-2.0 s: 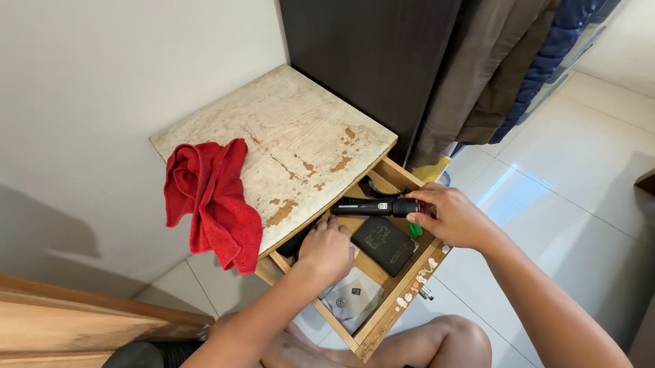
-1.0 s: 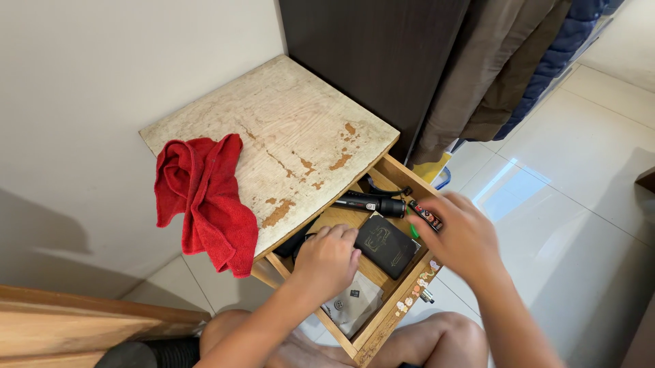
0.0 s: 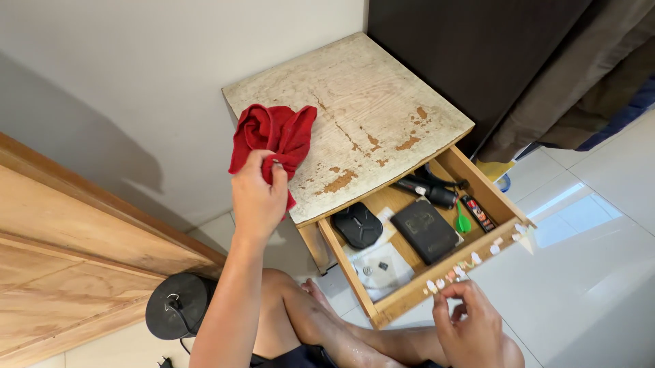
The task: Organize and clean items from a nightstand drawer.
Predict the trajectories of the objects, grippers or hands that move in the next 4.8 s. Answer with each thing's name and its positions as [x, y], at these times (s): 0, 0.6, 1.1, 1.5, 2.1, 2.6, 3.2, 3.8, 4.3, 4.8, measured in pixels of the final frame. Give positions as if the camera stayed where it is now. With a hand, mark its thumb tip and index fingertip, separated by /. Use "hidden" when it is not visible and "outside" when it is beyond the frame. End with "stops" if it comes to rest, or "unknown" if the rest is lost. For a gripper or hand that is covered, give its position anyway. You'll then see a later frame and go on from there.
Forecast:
red cloth: [273, 141] [292, 139] [312, 200] [397, 259] [414, 177] [405, 202] [418, 190] [423, 180] [400, 205] [364, 300]
wooden drawer: [418, 237] [396, 191] [380, 187] stops
left hand: [277, 164]/[274, 155] [301, 148]/[265, 115] [286, 209]/[281, 193] [374, 268]/[372, 246] [354, 202]/[356, 190] [342, 187]/[342, 177] [347, 191]/[344, 178] [345, 192]/[343, 179] [347, 190]/[344, 177] [375, 250]/[366, 242]
right hand: [439, 295]/[446, 296] [385, 199]/[391, 198] [365, 224]/[370, 200] [407, 265]/[400, 240] [422, 167]/[433, 155] [402, 185]/[401, 175] [413, 184]/[412, 164] [432, 166]/[441, 151] [401, 216]/[415, 202] [369, 278]/[363, 273]

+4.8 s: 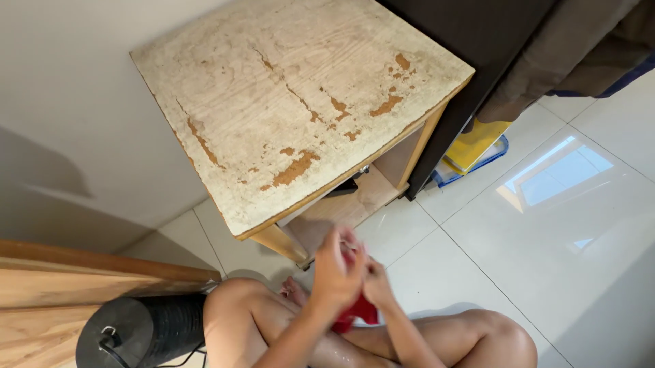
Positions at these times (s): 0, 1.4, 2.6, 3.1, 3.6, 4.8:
red cloth: [355, 302] [403, 264] [407, 265] [408, 264] [407, 269] [386, 308]
square black digital scale: [343, 188] [401, 253] [404, 259] [392, 253] [388, 239] [376, 286]
left hand: [362, 247]/[351, 237] [391, 270]/[389, 259] [391, 273]/[391, 264] [394, 281]/[389, 262] [377, 248]/[378, 247] [375, 251]/[375, 271]
right hand: [361, 267]/[353, 261] [407, 253]/[403, 238] [402, 254]/[396, 244] [410, 245]/[406, 229] [417, 253]/[417, 244] [383, 315]/[390, 291]

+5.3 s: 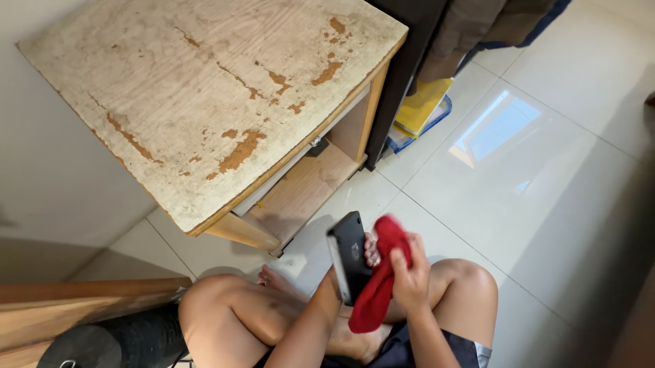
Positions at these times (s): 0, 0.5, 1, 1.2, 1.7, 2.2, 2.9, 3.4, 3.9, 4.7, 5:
red cloth: [381, 274] [381, 293] [390, 251] [369, 267] [384, 243] [370, 246] [362, 272] [382, 268] [394, 270] [402, 269] [400, 269]
square black digital scale: [349, 258] [358, 233] [363, 222] [360, 226] [365, 244] [354, 239] [355, 233] [366, 216] [386, 216] stops
left hand: [352, 231]/[363, 246] [337, 213]/[362, 220] [370, 216]/[343, 206] [347, 215]/[370, 221] [352, 230]/[374, 236] [333, 221]/[362, 217] [345, 222]/[361, 219] [387, 216]/[329, 202] [348, 216]/[366, 213] [363, 249]/[369, 222] [362, 249]/[369, 224]
right hand: [385, 254]/[383, 240] [378, 266]/[374, 266] [384, 255]/[391, 237] [371, 265]/[373, 252] [385, 212]/[385, 206] [370, 231]/[370, 221] [376, 238]/[374, 233] [399, 255]/[390, 238] [419, 249]/[412, 233] stops

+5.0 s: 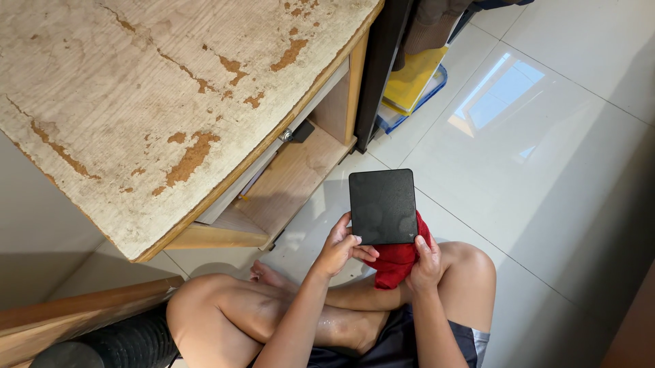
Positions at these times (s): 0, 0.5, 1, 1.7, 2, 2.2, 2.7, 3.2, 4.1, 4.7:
red cloth: [397, 259] [422, 245] [428, 201] [510, 208] [500, 205] [498, 203] [475, 201] [458, 203] [443, 220] [347, 228]
square black digital scale: [383, 206] [399, 188] [433, 179] [453, 169] [448, 173] [446, 176] [446, 171] [435, 170] stops
long dark gray speaker: [302, 132] [302, 132] [302, 132] [302, 132] [302, 132] [302, 132] [302, 132] [302, 132] [363, 209] [372, 204]
left hand: [356, 240]/[363, 212] [369, 212]/[379, 193] [403, 199]/[413, 190] [427, 183]/[436, 175] [425, 183]/[431, 179] [422, 182]/[428, 179] [421, 181]/[413, 171] [315, 138]/[293, 141] [364, 240]/[343, 215] [364, 229]/[360, 213]
right hand: [420, 237]/[412, 220] [450, 230]/[442, 219] [434, 179]/[428, 162] [545, 214]/[538, 194] [534, 209]/[526, 191] [529, 206]/[520, 187] [497, 197]/[482, 183] [479, 203]/[458, 187] [456, 225]/[442, 202] [349, 236]/[354, 220]

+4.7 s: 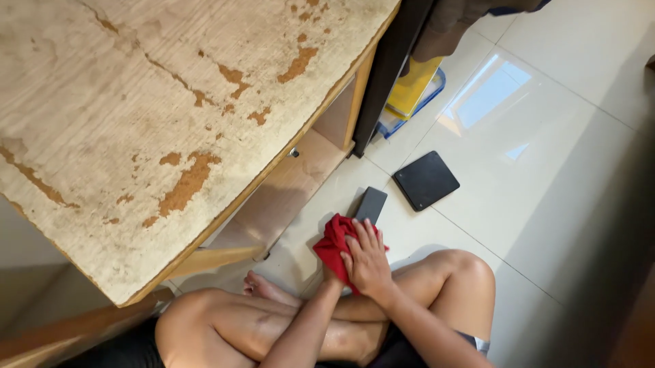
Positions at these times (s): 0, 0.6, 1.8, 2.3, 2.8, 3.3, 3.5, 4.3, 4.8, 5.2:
red cloth: [340, 245] [392, 179] [389, 181] [369, 246] [349, 271] [394, 228] [390, 230] [372, 222] [345, 235] [343, 243]
left hand: [357, 243]/[352, 226] [362, 253]/[346, 228] [362, 255]/[345, 231] [355, 249]/[345, 231] [355, 249]/[340, 232] [335, 254]/[349, 228] [336, 258]/[353, 233] [361, 259]/[341, 235] [353, 253]/[341, 239] [359, 251]/[342, 235]
right hand: [342, 253]/[347, 237] [394, 178]/[401, 176] [391, 185]/[396, 179] [374, 233]/[375, 228] [362, 271]/[362, 266] [410, 228]/[405, 223] [406, 225]/[407, 220] [365, 224]/[372, 221] [354, 246]/[353, 234] [352, 256]/[350, 241]

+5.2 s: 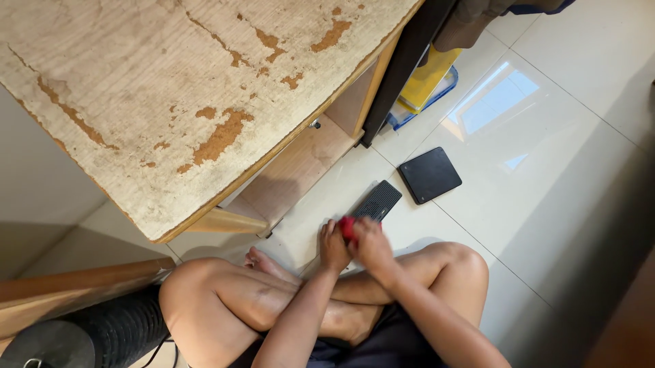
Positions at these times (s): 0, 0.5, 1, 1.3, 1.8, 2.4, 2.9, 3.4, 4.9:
red cloth: [347, 228] [349, 234] [410, 200] [397, 203] [392, 209] [392, 215] [393, 219] [351, 228] [369, 241]
long dark gray speaker: [372, 211] [372, 211] [367, 212] [366, 217] [365, 223] [366, 225] [369, 227] [372, 224] [375, 224]
left hand: [361, 239]/[345, 222] [355, 238]/[346, 216] [348, 245]/[354, 218] [355, 243]/[333, 205] [362, 245]/[343, 212] [363, 239]/[351, 218] [362, 243]/[353, 219] [357, 238]/[350, 220] [356, 240]/[354, 219]
right hand: [354, 241]/[354, 226] [353, 247]/[351, 232] [416, 197]/[419, 186] [400, 203]/[403, 192] [396, 209]/[397, 201] [400, 201]/[400, 189] [399, 212]/[400, 201] [356, 242]/[353, 224] [373, 243]/[372, 233]

